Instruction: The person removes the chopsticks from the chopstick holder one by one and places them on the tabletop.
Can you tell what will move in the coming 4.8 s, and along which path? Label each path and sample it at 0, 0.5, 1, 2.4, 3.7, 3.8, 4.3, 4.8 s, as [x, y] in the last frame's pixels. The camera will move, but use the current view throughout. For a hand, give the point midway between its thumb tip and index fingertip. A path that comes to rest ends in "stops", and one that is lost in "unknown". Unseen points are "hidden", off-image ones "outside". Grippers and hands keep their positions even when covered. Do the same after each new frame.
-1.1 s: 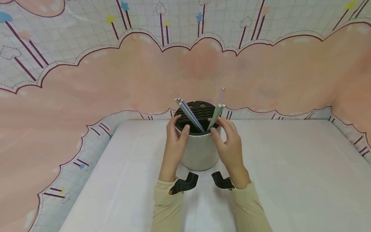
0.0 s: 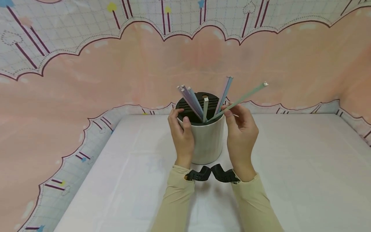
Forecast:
green chopstick: [237, 103] [270, 105] [245, 118] [229, 148] [222, 153] stops
blue chopstick: [225, 94] [225, 94] [225, 94] [225, 94] [225, 94] [225, 94] [225, 94] [217, 100]
right hand: [223, 108] [261, 104] [243, 110] [226, 139] [230, 118] [229, 114] [218, 104] [206, 114]

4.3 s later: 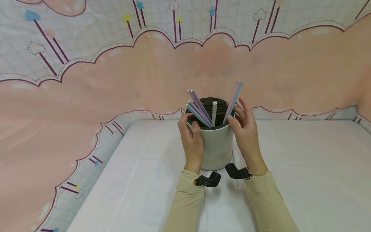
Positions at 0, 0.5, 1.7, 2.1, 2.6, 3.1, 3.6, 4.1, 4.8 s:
blue chopstick: [234, 102] [228, 104] [237, 102] [263, 101] [290, 101] [278, 106] [253, 124] [246, 141] [243, 157]
right hand: [230, 108] [218, 117] [224, 112] [247, 105] [282, 100] [271, 102] [245, 116] [239, 129] [237, 141]

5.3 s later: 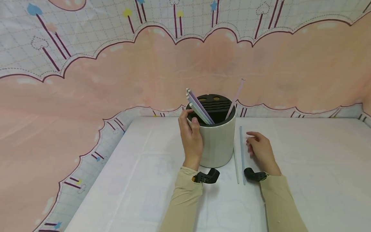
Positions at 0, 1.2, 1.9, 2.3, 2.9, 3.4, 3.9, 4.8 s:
pink chopstick: [234, 99] [234, 99] [233, 102] [232, 103] [237, 100] [257, 101] [282, 106] [249, 146]
right hand: [243, 135] [248, 102] [220, 108] [219, 114] [225, 105] [249, 98] [284, 98] [248, 128]

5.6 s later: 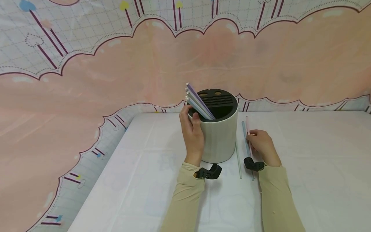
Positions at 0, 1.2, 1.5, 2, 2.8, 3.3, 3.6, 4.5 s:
pink chopstick: [250, 144] [246, 147] [242, 148] stops
right hand: [245, 135] [243, 136] [242, 131] [237, 108] [215, 105] [206, 114] [204, 114] [207, 116]

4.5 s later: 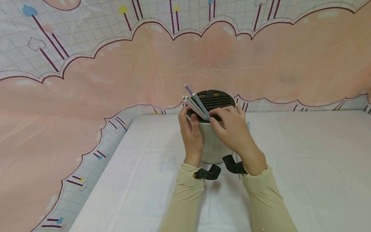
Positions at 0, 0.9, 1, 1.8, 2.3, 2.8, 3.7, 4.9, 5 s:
blue chopstick: [202, 106] [208, 105] [211, 103] [240, 97] [254, 92] [281, 95] [243, 112] [238, 133] [238, 133]
right hand: [206, 117] [207, 116] [208, 115] [224, 100] [241, 89] [273, 87] [234, 107] [232, 121] [232, 121]

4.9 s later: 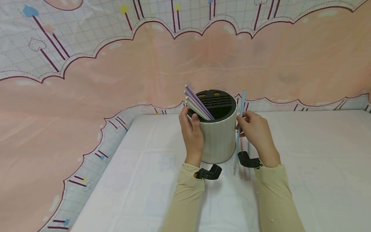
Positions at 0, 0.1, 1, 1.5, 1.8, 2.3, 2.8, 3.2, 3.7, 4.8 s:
blue chopstick: [239, 129] [240, 129] [238, 127] [241, 133] [250, 140] [251, 146] [252, 148] [253, 147] [255, 145] hidden
right hand: [233, 117] [233, 117] [233, 116] [234, 122] [241, 129] [243, 136] [245, 137] [246, 135] [240, 106] [207, 121]

